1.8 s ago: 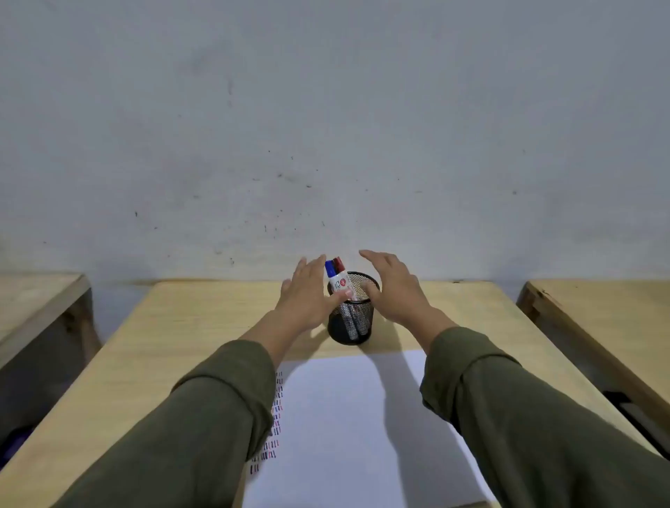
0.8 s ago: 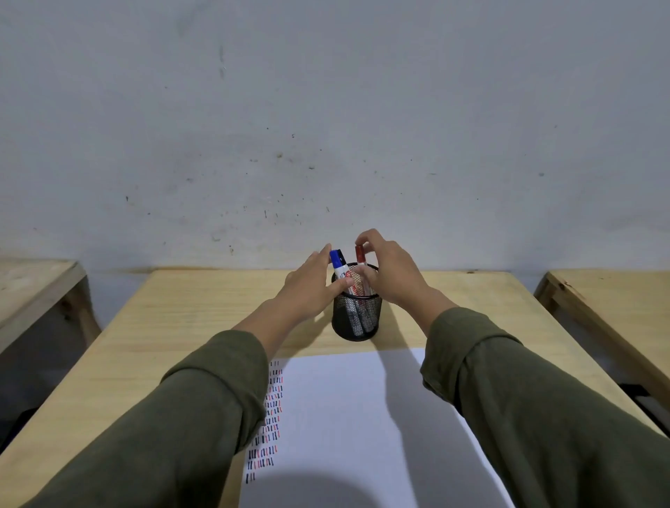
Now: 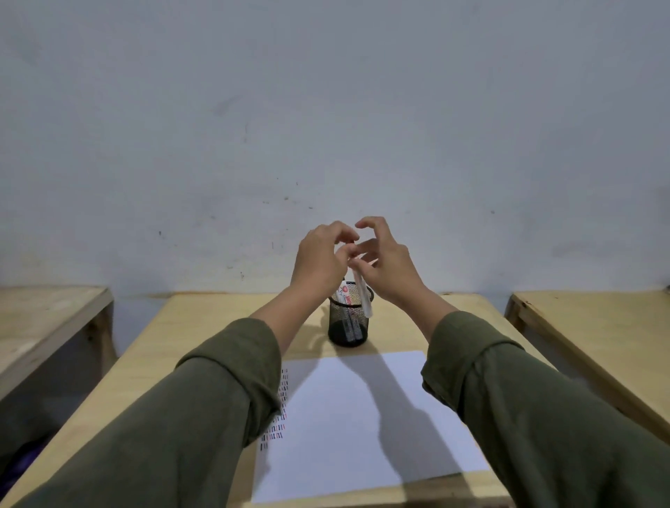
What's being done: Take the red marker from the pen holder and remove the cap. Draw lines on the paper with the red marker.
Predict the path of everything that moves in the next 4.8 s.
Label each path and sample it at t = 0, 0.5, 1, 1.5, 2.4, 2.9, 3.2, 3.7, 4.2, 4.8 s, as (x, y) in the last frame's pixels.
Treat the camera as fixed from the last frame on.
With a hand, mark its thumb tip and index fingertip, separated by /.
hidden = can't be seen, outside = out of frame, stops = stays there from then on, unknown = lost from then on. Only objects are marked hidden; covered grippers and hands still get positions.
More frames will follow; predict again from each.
red marker: (361, 285) (332, 259) (382, 256) (381, 258) (371, 256) (363, 261) (366, 262) (361, 275) (346, 284) (345, 300)
red marker cap: (339, 242) (301, 250) (334, 254) (333, 266) (323, 253) (315, 259) (315, 255) (281, 296) (253, 329) (254, 345)
left hand: (350, 243)/(357, 237) (291, 244)/(298, 238) (330, 247)/(331, 246) (327, 256)/(341, 266) (321, 243)/(324, 246) (309, 239)/(320, 261) (320, 251)/(325, 255) (270, 286)/(267, 287) (258, 331)/(242, 312) (254, 346)/(233, 329)
right hand: (351, 258)/(356, 229) (346, 260)/(354, 252) (350, 249)/(348, 249) (348, 256)/(349, 261) (340, 244)/(340, 251) (331, 256)/(332, 258) (335, 253)/(334, 252) (335, 272)/(333, 268) (319, 281)/(317, 280) (319, 298)/(316, 296)

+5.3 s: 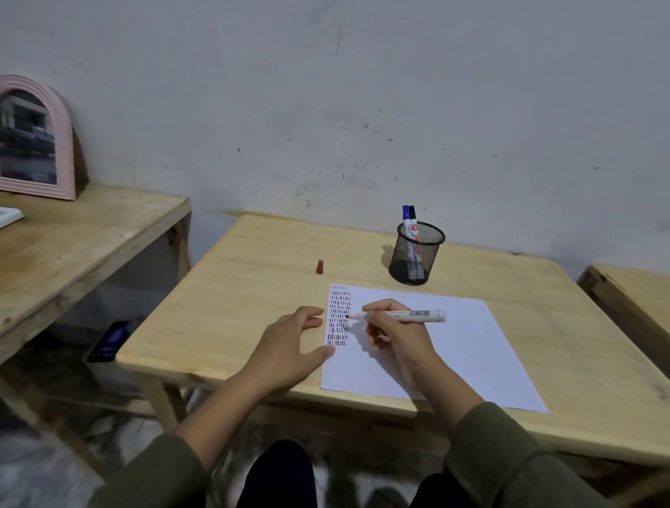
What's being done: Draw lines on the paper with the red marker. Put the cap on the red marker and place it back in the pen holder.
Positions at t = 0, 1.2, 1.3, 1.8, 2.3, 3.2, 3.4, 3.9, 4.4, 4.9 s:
red marker: (398, 316) (379, 331) (379, 331) (381, 331) (401, 314) (406, 269) (405, 263) (413, 265) (417, 278) (409, 258)
red marker cap: (319, 267) (319, 267) (319, 267) (319, 267) (319, 267) (337, 256) (342, 253) (359, 258) (367, 267) (368, 244)
left hand: (335, 348)/(322, 308) (336, 362)/(312, 297) (336, 361)/(312, 298) (337, 363)/(313, 299) (325, 319)/(309, 286) (334, 258)/(332, 244) (339, 247)/(336, 237) (355, 255)/(356, 252) (367, 258)/(366, 260) (363, 234)/(366, 232)
right hand: (362, 316)/(361, 315) (347, 331)/(345, 339) (347, 331)/(345, 337) (348, 332)/(348, 341) (366, 307)/(365, 304) (379, 263)/(377, 261) (380, 256)/(374, 255) (383, 254)/(379, 255) (382, 267)/(372, 272) (404, 252)/(380, 239)

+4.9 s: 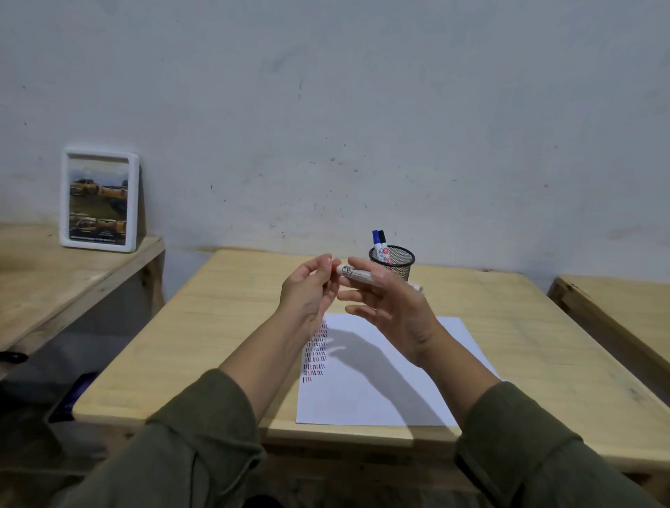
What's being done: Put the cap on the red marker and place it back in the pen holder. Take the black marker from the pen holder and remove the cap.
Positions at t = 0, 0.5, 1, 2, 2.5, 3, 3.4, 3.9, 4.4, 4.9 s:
red marker: (375, 280) (402, 245) (397, 231) (389, 261) stops
red marker cap: (335, 269) (392, 203) (397, 202) (382, 236) stops
black marker: (386, 257) (386, 257) (386, 257) (391, 260) (403, 221) (407, 256) (384, 279) (400, 288) (395, 295) (408, 281)
black marker cap: (382, 237) (382, 237) (382, 237) (387, 236) (413, 190) (375, 216) (344, 265) (346, 271) (345, 283) (352, 264)
left hand: (331, 260)/(334, 258) (373, 219)/(371, 216) (385, 253)/(368, 240) (388, 256)/(378, 247) (381, 219)/(370, 212) (374, 209)/(377, 201) (342, 255)/(345, 258) (339, 258)/(346, 258) (339, 268)/(345, 276) (347, 258)/(356, 248)
right hand: (368, 274)/(345, 263) (397, 230)/(396, 217) (395, 228)/(392, 188) (384, 244)/(382, 229) (407, 201)/(421, 175) (386, 226)/(391, 212) (400, 270)/(379, 271) (371, 268)/(362, 272) (357, 283)/(348, 286) (381, 261)/(367, 266)

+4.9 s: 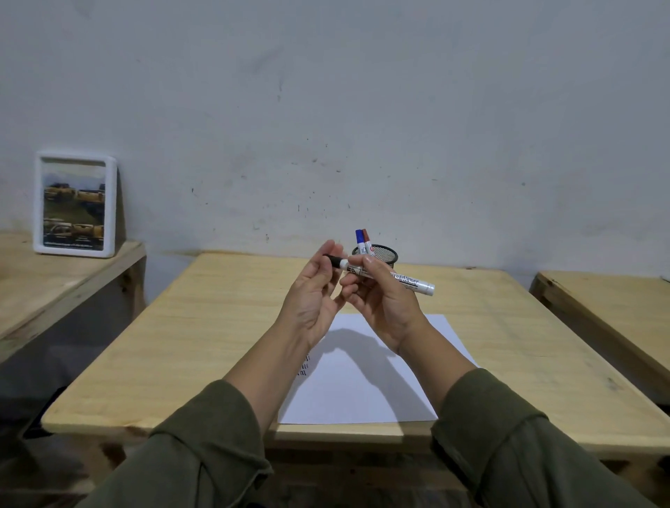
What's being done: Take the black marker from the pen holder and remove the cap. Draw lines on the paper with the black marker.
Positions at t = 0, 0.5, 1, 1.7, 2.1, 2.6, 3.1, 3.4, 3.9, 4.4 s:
black marker: (387, 277) (386, 288) (381, 298) (360, 293) (363, 297) (346, 339) (339, 347) (337, 347) (339, 348) (349, 331)
black marker cap: (333, 261) (333, 274) (278, 286) (253, 312) stops
left hand: (327, 255)/(337, 245) (328, 251)/(331, 278) (273, 279)/(272, 268) (258, 317)/(251, 304) (264, 314)/(241, 301) (294, 388)/(287, 349) (295, 390)/(286, 357) (296, 389)/(287, 355) (296, 389)/(287, 355) (261, 329)/(256, 314)
right hand: (361, 258)/(347, 262) (356, 275)/(342, 278) (357, 284)/(342, 287) (336, 280)/(323, 283) (337, 284)/(323, 288) (314, 347)/(311, 353) (312, 354)/(311, 366) (312, 354)/(310, 366) (312, 358)/(311, 368) (319, 330)/(315, 335)

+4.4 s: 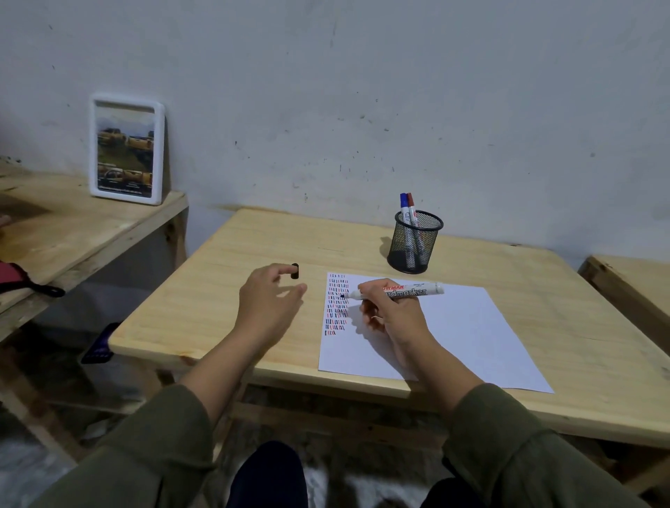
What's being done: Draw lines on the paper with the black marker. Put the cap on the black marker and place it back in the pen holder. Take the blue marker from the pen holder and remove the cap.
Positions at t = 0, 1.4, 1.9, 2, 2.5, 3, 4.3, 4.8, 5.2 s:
black marker: (393, 292) (418, 254) (428, 250) (432, 251) (392, 273) (412, 257) (432, 182) (412, 220) (412, 220)
black marker cap: (295, 271) (358, 250) (367, 253) (372, 251) (345, 259) (357, 246) (438, 157) (406, 201) (406, 201)
left hand: (303, 283)/(299, 268) (355, 246)/(355, 242) (366, 243)/(367, 246) (369, 242)/(369, 245) (353, 235)/(358, 247) (353, 233)/(364, 232) (414, 214)/(402, 199) (411, 221)/(407, 206) (412, 220)/(403, 209)
right hand: (362, 288)/(358, 293) (379, 251)/(377, 247) (383, 249)/(384, 251) (387, 245)/(386, 247) (354, 264)/(353, 262) (369, 246)/(362, 240) (432, 175)/(437, 136) (410, 211)/(405, 182) (407, 207)/(403, 190)

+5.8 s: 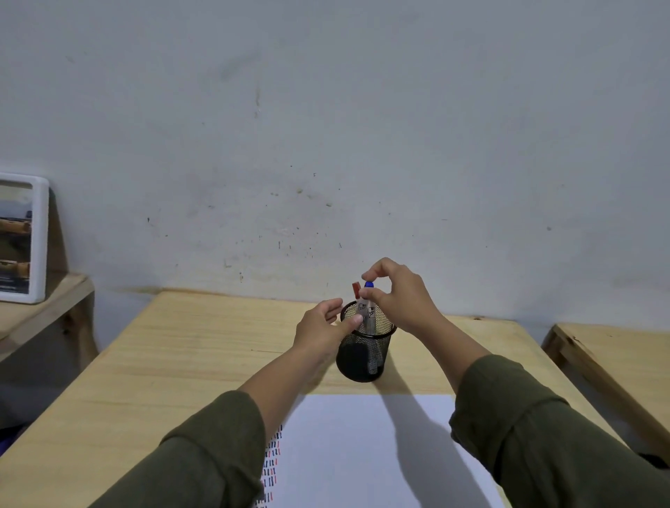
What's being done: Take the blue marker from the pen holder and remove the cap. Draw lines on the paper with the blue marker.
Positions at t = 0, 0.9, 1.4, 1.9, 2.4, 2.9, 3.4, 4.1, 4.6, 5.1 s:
blue marker: (371, 325) (367, 325) (358, 496) (346, 450) (367, 474) (361, 485) (351, 502) (342, 492) (323, 491) outside
blue marker cap: (368, 285) (375, 256) (305, 395) (268, 420) (286, 403) (285, 409) (275, 412) (211, 452) (201, 468) (191, 484)
left hand: (361, 318)/(342, 301) (378, 337)/(368, 313) (303, 384)/(306, 375) (272, 389)/(268, 396) (280, 388)/(289, 377) (278, 387)/(284, 392) (264, 377)/(285, 405) (208, 425)/(215, 409) (202, 462)/(215, 447) outside/(202, 480)
right hand: (361, 290)/(366, 282) (361, 278)/(355, 271) (312, 416)/(306, 425) (351, 419)/(333, 400) (345, 403)/(323, 409) (336, 416)/(316, 426) (324, 432)/(301, 434) (319, 440)/(301, 427) (302, 444)/(287, 437) (293, 483)/(290, 497)

